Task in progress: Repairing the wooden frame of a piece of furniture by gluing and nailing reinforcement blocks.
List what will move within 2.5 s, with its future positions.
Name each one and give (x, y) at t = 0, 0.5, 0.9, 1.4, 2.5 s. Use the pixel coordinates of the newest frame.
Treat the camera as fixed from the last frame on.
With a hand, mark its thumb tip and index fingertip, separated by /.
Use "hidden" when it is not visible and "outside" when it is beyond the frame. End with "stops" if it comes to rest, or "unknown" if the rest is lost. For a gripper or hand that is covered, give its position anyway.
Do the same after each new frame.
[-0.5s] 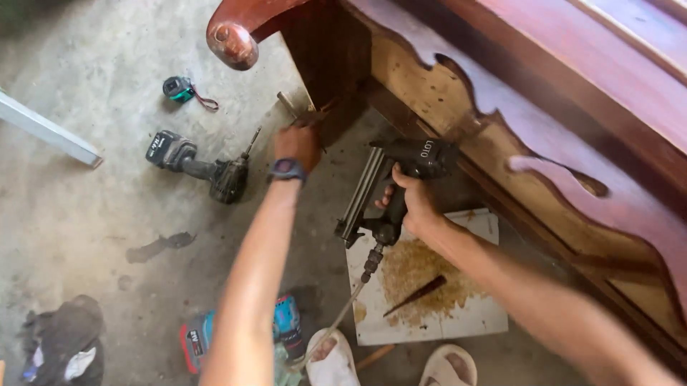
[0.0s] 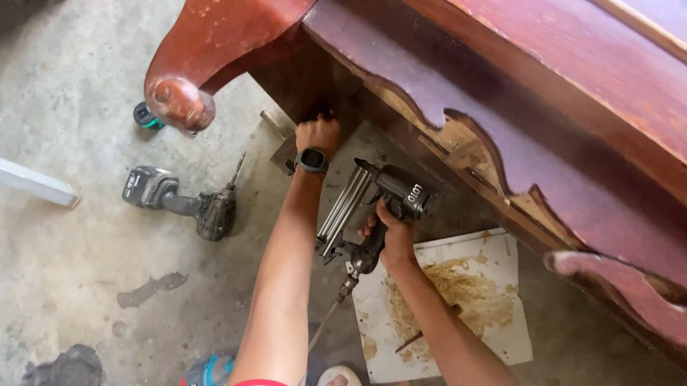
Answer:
black pneumatic nail gun: (374, 209) (375, 206) (377, 201) (376, 185) (373, 173)
small brown wooden block: (328, 113) (327, 117) (324, 114) (340, 122) (347, 128)
left hand: (325, 127)/(327, 136) (321, 126)/(328, 116) (323, 125)/(323, 122) (319, 141)/(300, 127) (344, 138)/(309, 132)
right hand: (381, 203)/(374, 205) (384, 203)/(378, 205) (382, 205)/(381, 209) (379, 185)/(382, 193) (371, 181)/(377, 187)

